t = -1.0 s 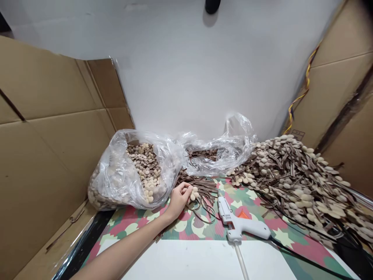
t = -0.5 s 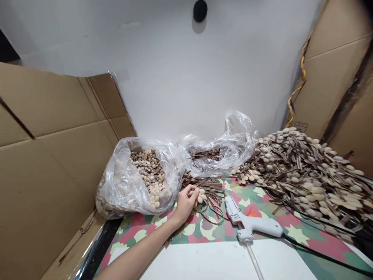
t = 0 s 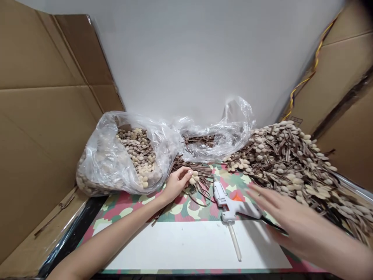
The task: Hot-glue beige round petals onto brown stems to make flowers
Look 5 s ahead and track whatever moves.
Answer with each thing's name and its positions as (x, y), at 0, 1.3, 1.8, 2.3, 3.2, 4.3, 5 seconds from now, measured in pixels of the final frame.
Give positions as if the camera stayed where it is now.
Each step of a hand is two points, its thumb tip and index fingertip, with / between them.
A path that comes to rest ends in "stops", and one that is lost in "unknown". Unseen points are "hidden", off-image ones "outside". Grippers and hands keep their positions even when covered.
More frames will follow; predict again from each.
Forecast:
white hot glue gun: (228, 206) (240, 199) (241, 201) (242, 202) (244, 200) (247, 206) (233, 183)
beige round-petal flower: (194, 177) (197, 180) (198, 181) (197, 180) (198, 181) (197, 180) (188, 159)
left hand: (192, 173)/(194, 174) (196, 175)/(200, 179) (195, 174)/(201, 177) (194, 174)/(201, 176) (195, 175)/(200, 179) (196, 174)/(200, 180) (184, 158)/(187, 153)
right hand: (262, 216)/(243, 199) (235, 214)/(229, 203) unknown

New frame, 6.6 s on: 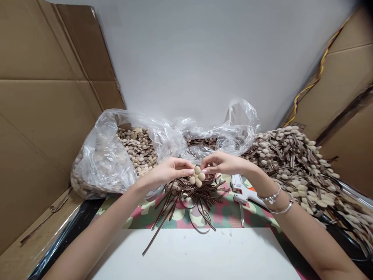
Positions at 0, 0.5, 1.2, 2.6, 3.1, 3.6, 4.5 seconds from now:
beige round-petal flower: (197, 177) (190, 176) (207, 176) (216, 173) (216, 167) (217, 171) (218, 167)
brown stem strip: (205, 173) (203, 160) (208, 161) (211, 159) (210, 159) (211, 159) (214, 155)
left hand: (194, 171)/(198, 174) (191, 173)/(192, 177) (207, 171)/(208, 173) (214, 168)/(217, 172) (212, 165)/(214, 168) (213, 166)/(215, 169) (215, 163)/(218, 167)
right hand: (203, 173)/(203, 176) (214, 167)/(213, 169) (209, 160)/(207, 158) (209, 148)/(208, 150) (206, 150)/(206, 149) (207, 147)/(207, 149) (221, 146)/(215, 148)

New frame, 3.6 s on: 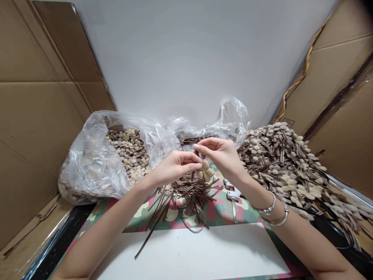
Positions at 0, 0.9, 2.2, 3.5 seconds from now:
beige round-petal flower: (205, 170) (207, 166) (215, 166) (212, 166)
brown stem strip: (200, 158) (202, 154) (222, 188) (219, 185)
left hand: (201, 166)/(204, 168) (203, 162)/(207, 166) (213, 170)/(208, 169) (214, 169)/(214, 165)
right hand: (195, 146)/(195, 149) (208, 145)/(204, 147) (217, 173)/(230, 171) (219, 176)/(217, 174)

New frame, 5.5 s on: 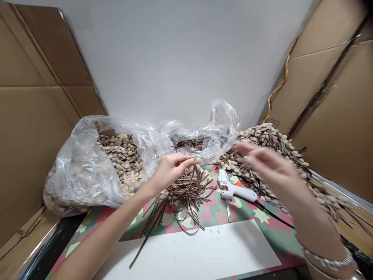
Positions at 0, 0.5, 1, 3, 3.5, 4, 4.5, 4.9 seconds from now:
beige round-petal flower: (196, 161) (188, 159) (196, 167) hidden hidden hidden hidden hidden
brown stem strip: (195, 180) (187, 180) (191, 192) hidden hidden hidden hidden hidden
left hand: (193, 160)/(198, 161) (187, 159)/(191, 162) (197, 168)/(203, 153) (203, 173)/(214, 176) (208, 177)/(219, 188) (231, 137)/(223, 115) (211, 108)/(217, 102) (202, 164)/(199, 160)

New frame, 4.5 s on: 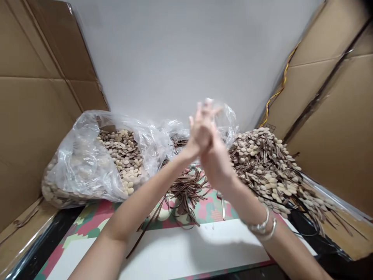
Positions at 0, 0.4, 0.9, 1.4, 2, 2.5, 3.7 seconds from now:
white hot glue gun: (220, 193) (220, 193) (224, 188) (230, 181) (254, 188) (219, 184) (209, 194)
beige round-petal flower: hidden hidden hidden (130, 172) (185, 166) (182, 163) hidden
left hand: (212, 109)/(218, 104) (201, 162)/(199, 158) (131, 166)/(134, 162) (131, 176)/(131, 179) (184, 164)/(186, 162) (184, 158)/(183, 164) (193, 174)/(198, 173)
right hand: (211, 124)/(203, 111) (240, 107)/(232, 112) (245, 194)/(232, 182) (242, 187)/(234, 176) (239, 204)/(244, 213) (235, 194)/(225, 171) (228, 194)/(214, 182)

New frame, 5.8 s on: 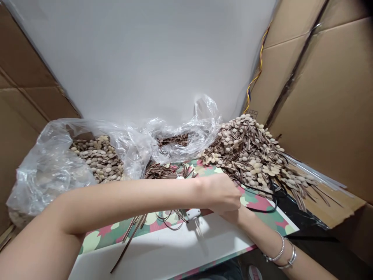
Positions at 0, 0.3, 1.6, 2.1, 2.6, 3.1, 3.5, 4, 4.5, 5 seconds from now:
white hot glue gun: (194, 212) (194, 195) (194, 192) (194, 192) (194, 192) (196, 183) (221, 159) (222, 145) (216, 161) (208, 170)
beige round-petal flower: hidden hidden (148, 193) (148, 193) (156, 190) (150, 175) (163, 181) (169, 184) (162, 169) (168, 164)
left hand: (227, 191)/(230, 198) (228, 173)/(224, 178) (224, 213)/(216, 226) (139, 162)/(133, 178) (154, 190)/(161, 186) (150, 172)/(150, 175) (162, 175)/(163, 177) (174, 180)/(173, 182) (165, 161)/(161, 167) (168, 159)/(170, 163)
right hand: (185, 176)/(181, 168) (207, 188)/(199, 182) (217, 208)/(227, 224) unknown

